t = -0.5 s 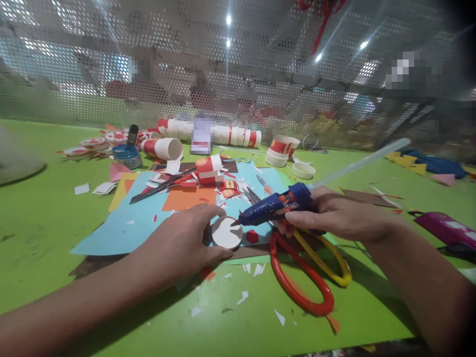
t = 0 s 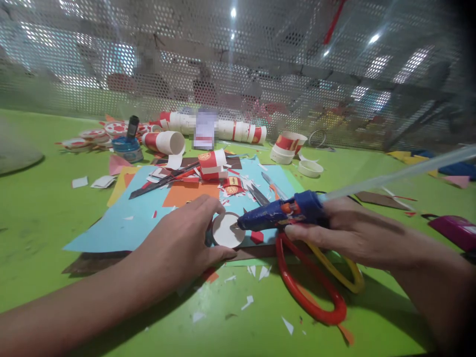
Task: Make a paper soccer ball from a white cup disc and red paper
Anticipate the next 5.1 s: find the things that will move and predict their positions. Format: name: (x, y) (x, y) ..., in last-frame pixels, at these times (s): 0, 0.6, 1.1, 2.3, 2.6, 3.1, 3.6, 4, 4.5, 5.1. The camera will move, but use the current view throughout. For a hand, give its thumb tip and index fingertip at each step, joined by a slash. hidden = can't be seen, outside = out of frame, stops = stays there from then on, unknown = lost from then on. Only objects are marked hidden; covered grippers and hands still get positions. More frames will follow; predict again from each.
blue hot glue gun: (286, 212) (282, 214) (284, 214) (281, 220) (283, 218) (283, 223) (280, 219) (283, 220) (297, 211) hidden
right hand: (286, 233)/(308, 248) (280, 232)/(316, 245) (280, 234)/(317, 245) (283, 238)/(325, 253) (285, 236)/(319, 250) (285, 240)/(317, 255) (284, 236)/(312, 252) (284, 238)/(319, 252) (294, 228)/(307, 239) (355, 134)/(346, 149)

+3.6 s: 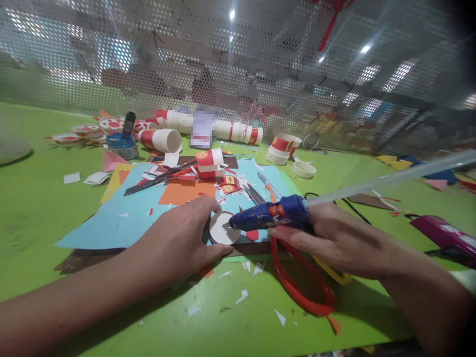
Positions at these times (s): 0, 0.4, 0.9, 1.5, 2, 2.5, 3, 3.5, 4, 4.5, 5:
white paper cup disc: (224, 228) (223, 229) (225, 229) (224, 228) (225, 227) (225, 228) (227, 229) (233, 218) (230, 215) (228, 213) (226, 211)
blue hot glue gun: (275, 213) (278, 214) (290, 205) hidden (327, 163) (314, 171) (319, 178) stops
red paper hexagon: hidden hidden hidden hidden hidden hidden hidden hidden (203, 217) (232, 199) (260, 182)
left hand: (229, 243)/(217, 227) (228, 242)/(215, 228) (227, 240)/(215, 228) (228, 241)/(215, 228) (231, 244)/(217, 228) (231, 244)/(217, 229) (229, 244)/(219, 227) (242, 238)/(231, 209) (219, 178)/(233, 194) (225, 183)/(219, 191) (234, 233)/(222, 202)
right hand: (278, 232)/(304, 247) (278, 234)/(311, 247) (287, 224)/(300, 235) (345, 137)/(337, 151) (307, 173)/(311, 171) (311, 176)/(314, 169) (315, 168)/(315, 162) (256, 203)/(251, 210) (211, 229)/(205, 225) (225, 216)/(217, 220) (260, 186)/(257, 178)

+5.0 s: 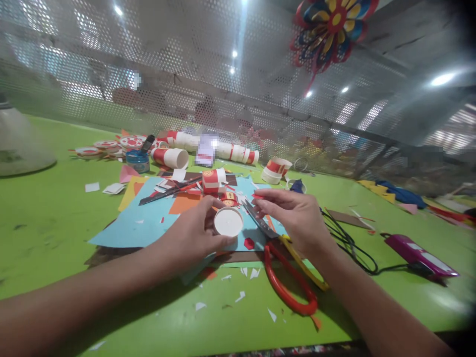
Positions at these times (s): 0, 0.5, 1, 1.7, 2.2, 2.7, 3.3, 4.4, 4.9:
white paper cup disc: (228, 222) (232, 229) (235, 236) (236, 233) (238, 229) (239, 231) (243, 232) (236, 217) (239, 247)
red paper hexagon: (257, 198) (247, 222) (238, 237) (237, 233) hidden hidden hidden (237, 218) (241, 248)
left hand: (235, 239)/(226, 214) (238, 247)/(232, 221) (244, 254)/(236, 229) (241, 254)/(235, 225) (241, 238)/(233, 214) (218, 226)/(217, 211) (248, 246)/(250, 222) (235, 199)/(251, 201) (246, 221)/(254, 249)
right hand: (258, 201)/(255, 195) (246, 221)/(249, 222) (241, 232)/(238, 238) (254, 213)/(251, 218) (253, 221)/(249, 214) (275, 194)/(275, 196) (258, 227)/(253, 225) (246, 228)/(243, 200) (248, 253)/(244, 235)

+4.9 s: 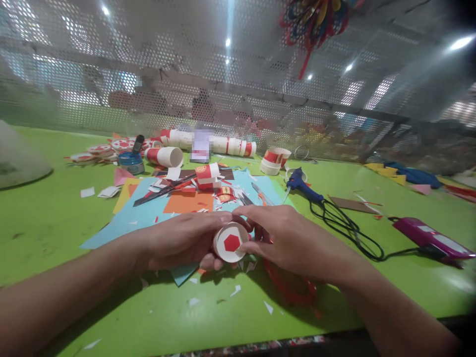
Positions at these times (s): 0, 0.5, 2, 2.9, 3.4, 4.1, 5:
white paper cup disc: (231, 242) (229, 248) (230, 238) (230, 239) (231, 226) (234, 225) (231, 214)
red paper hexagon: (232, 243) (230, 248) (233, 239) (231, 237) (231, 224) (233, 225) (230, 214)
left hand: (236, 215)/(245, 243) (236, 221)/(245, 249) (243, 233)/(249, 224) (240, 239)/(251, 226) (237, 225)/(244, 209) (233, 214)/(245, 212) (236, 211)/(234, 202)
right hand: (241, 247)/(236, 230) (239, 248)/(236, 231) (243, 242)/(232, 232) (241, 244)/(240, 241) (245, 213)/(238, 216) (238, 214)/(237, 227) (237, 211)/(230, 221)

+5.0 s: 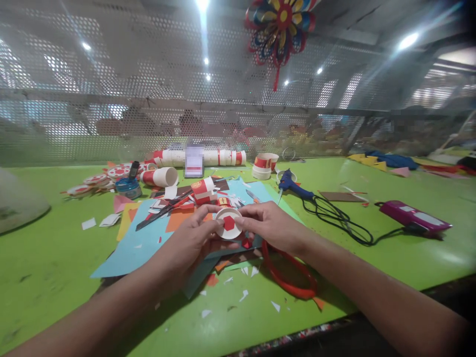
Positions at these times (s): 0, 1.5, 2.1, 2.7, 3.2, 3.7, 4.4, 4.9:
left hand: (233, 220)/(231, 211) (237, 223)/(238, 224) (236, 223)/(235, 225) (239, 236)/(235, 228) (238, 238)/(244, 224) (236, 237)/(240, 227) (230, 228)/(245, 227) (238, 235)/(241, 226)
right hand: (234, 220)/(230, 229) (237, 221)/(229, 232) (227, 232)/(224, 229) (235, 221)/(226, 232) (231, 223)/(223, 219) (240, 215)/(228, 210) (234, 222)/(233, 225) (243, 221)/(230, 215)

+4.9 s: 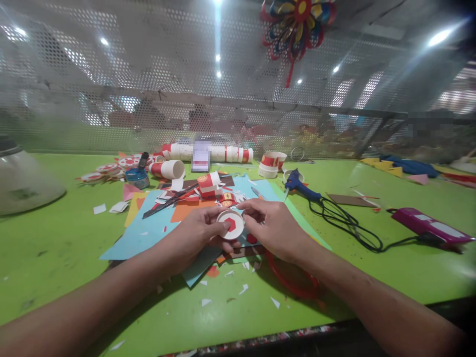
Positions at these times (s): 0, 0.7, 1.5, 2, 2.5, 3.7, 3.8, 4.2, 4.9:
left hand: (241, 230)/(244, 221) (240, 228)/(238, 227) (236, 229)/(238, 209) (240, 237)/(244, 212) (234, 231)/(240, 209) (238, 222)/(238, 208) stops
right hand: (247, 217)/(234, 210) (242, 226)/(240, 234) (261, 188)/(265, 204) (232, 223)/(236, 222) (234, 218)/(235, 224) (235, 233)/(227, 218) (235, 234)/(227, 219) (231, 233)/(227, 219) (232, 224)/(231, 224)

